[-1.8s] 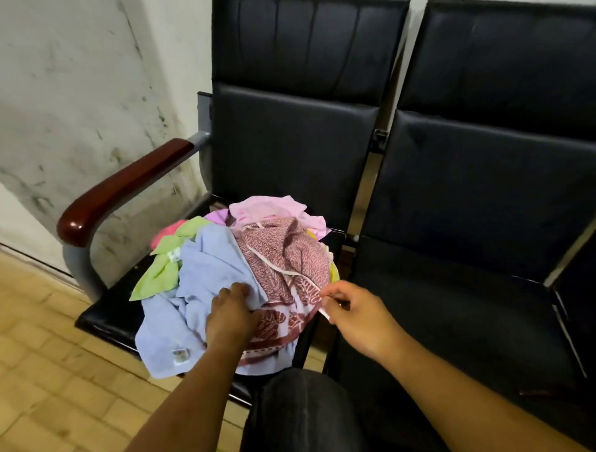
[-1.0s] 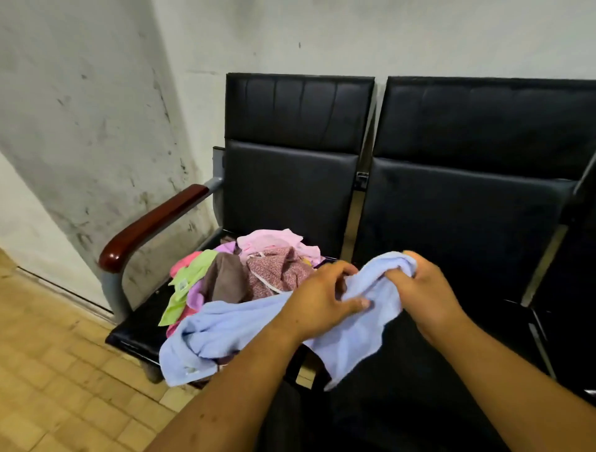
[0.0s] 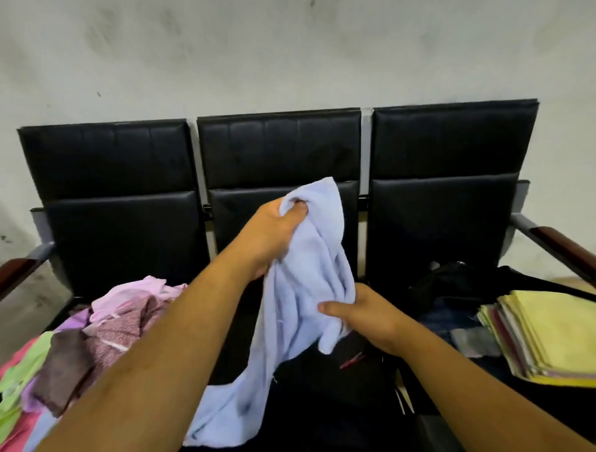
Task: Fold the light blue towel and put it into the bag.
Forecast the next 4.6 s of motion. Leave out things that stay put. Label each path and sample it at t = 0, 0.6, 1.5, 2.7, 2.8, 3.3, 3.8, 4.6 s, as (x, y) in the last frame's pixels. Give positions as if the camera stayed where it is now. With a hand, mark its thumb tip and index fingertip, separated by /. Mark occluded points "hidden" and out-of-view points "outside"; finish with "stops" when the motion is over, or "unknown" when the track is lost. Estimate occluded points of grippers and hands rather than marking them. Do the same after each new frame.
light blue towel: (293, 312) (292, 309) (277, 383) (297, 366) (297, 366) (299, 377) (298, 377) (280, 285)
left hand: (310, 204)/(319, 209) (243, 246)/(247, 248) (241, 403)/(244, 400) (261, 316)/(259, 312) (258, 316)/(258, 314) (252, 303)/(249, 302) (247, 309)/(247, 308) (198, 297)/(203, 291)
right hand: (316, 304)/(311, 297) (349, 268)/(350, 263) (329, 420)/(335, 408) (346, 310)/(346, 314) (346, 311)/(346, 312) (346, 303)/(347, 306) (348, 314)/(354, 314) (357, 296)/(356, 294)

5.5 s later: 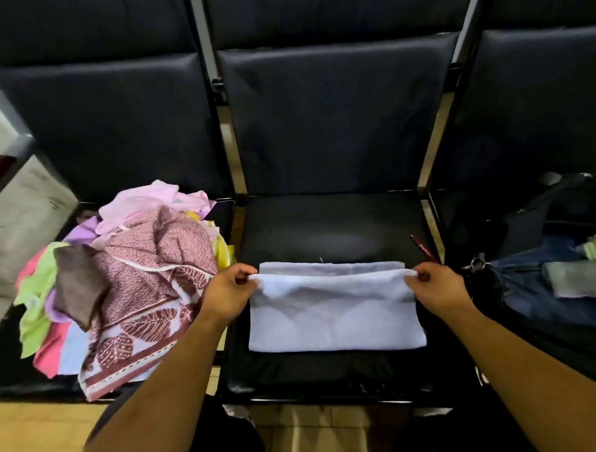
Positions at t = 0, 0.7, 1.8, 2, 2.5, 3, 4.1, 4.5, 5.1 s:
light blue towel: (335, 309) (339, 300) (312, 301) (294, 285) (285, 293) (288, 302) (572, 294) (577, 278) (559, 274)
left hand: (257, 281)/(257, 274) (293, 294)/(290, 277) (270, 306)/(275, 295) (253, 304)/(261, 301) (261, 305)/(256, 278) (258, 306)/(253, 282) (527, 268)/(552, 249) (554, 271)/(568, 241) (534, 280)/(527, 245)
right hand: (408, 275)/(408, 279) (400, 290)/(411, 284) (345, 288)/(348, 277) (272, 314)/(281, 285) (265, 346)/(269, 317) (296, 290)/(300, 290) outside outside (554, 285)/(571, 267)

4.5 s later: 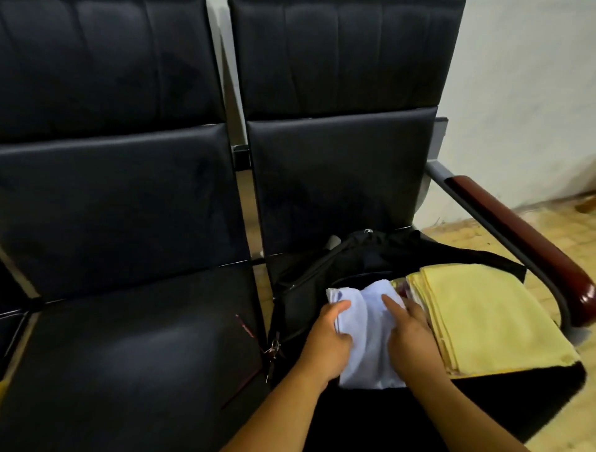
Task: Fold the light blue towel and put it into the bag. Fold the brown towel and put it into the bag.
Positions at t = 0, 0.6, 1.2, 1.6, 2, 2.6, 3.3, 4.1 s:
left hand: (344, 336)/(353, 303) (343, 343)/(337, 305) (352, 371)/(348, 310) (321, 358)/(329, 327) (49, 431)/(61, 398) outside outside outside
right hand: (382, 321)/(381, 297) (359, 345)/(377, 318) (354, 353)/(370, 312) (325, 310)/(326, 316) (70, 414)/(72, 411) outside outside outside

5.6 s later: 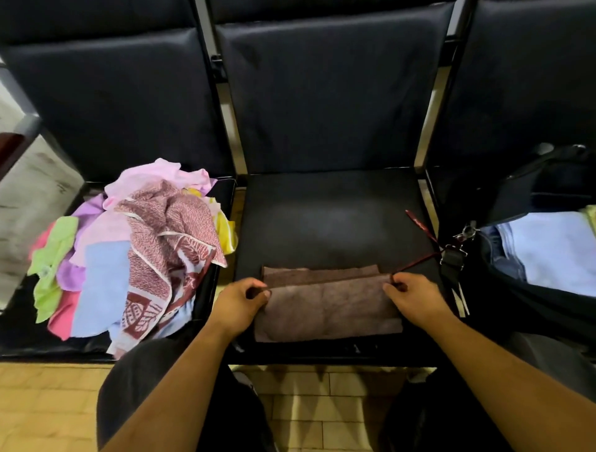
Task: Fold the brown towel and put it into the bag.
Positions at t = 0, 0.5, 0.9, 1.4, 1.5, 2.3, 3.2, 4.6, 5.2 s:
brown towel: (328, 306) (325, 290) (323, 286) (320, 291) (319, 290) (284, 290) (282, 291) (571, 239) (547, 246)
left hand: (268, 294)/(267, 293) (271, 269)/(261, 272) (313, 293)/(307, 276) (357, 342)/(350, 303) (341, 326)/(332, 292) (265, 296)/(262, 285) (257, 303)/(259, 280) (550, 249)/(535, 237) (527, 237)/(522, 230)
right hand: (384, 286)/(389, 292) (375, 269)/(380, 271) (376, 292)/(400, 282) (381, 300)/(396, 304) (379, 300)/(392, 305) (278, 322)/(272, 311) (289, 283)/(292, 284) (581, 257)/outside (544, 268)/(562, 238)

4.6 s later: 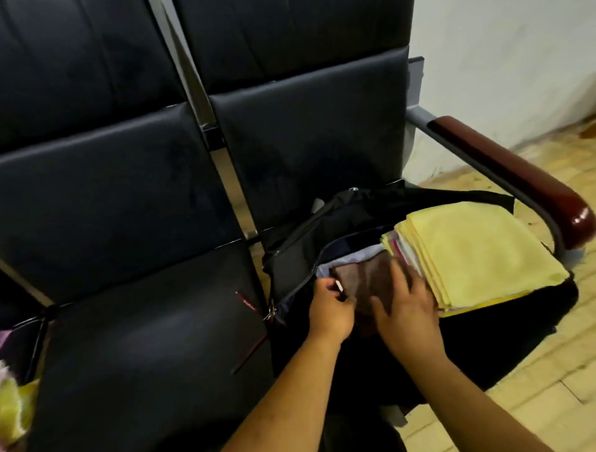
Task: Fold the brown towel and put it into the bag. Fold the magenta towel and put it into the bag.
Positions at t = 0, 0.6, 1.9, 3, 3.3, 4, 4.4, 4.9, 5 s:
left hand: (354, 299)/(341, 289) (341, 287)/(334, 283) (238, 340)/(249, 342) outside outside outside outside outside outside
right hand: (373, 302)/(394, 265) (363, 313)/(370, 277) (238, 309)/(241, 319) outside outside outside outside outside outside

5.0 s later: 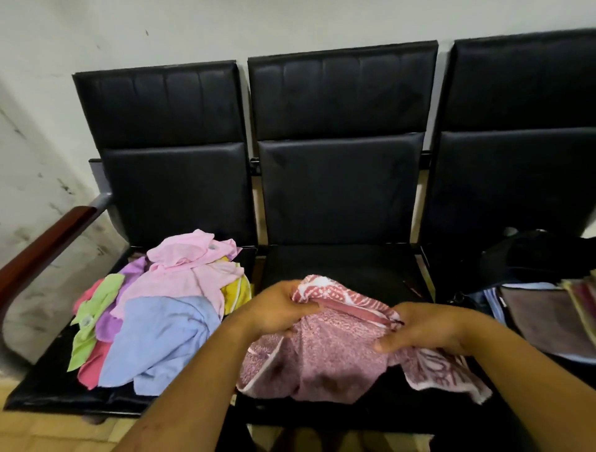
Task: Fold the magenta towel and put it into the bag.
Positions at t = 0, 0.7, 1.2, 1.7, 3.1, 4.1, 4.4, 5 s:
magenta leaf-patterned towel: (340, 343) (311, 162) (335, 356) (346, 389) (327, 337) (318, 317) (323, 325) (323, 316)
left hand: (323, 304)/(327, 298) (262, 135)/(264, 113) (297, 356)/(296, 343) (292, 347)/(296, 348) (289, 298)/(286, 298) (341, 288)/(335, 285) (341, 301)/(349, 289) (338, 285)/(342, 284)
right hand: (374, 352)/(366, 343) (386, 164)/(402, 136) (399, 358)/(400, 354) (417, 380)/(405, 361) (338, 301)/(341, 291) (343, 269)/(346, 286) (357, 286)/(359, 274) (348, 303)/(334, 260)

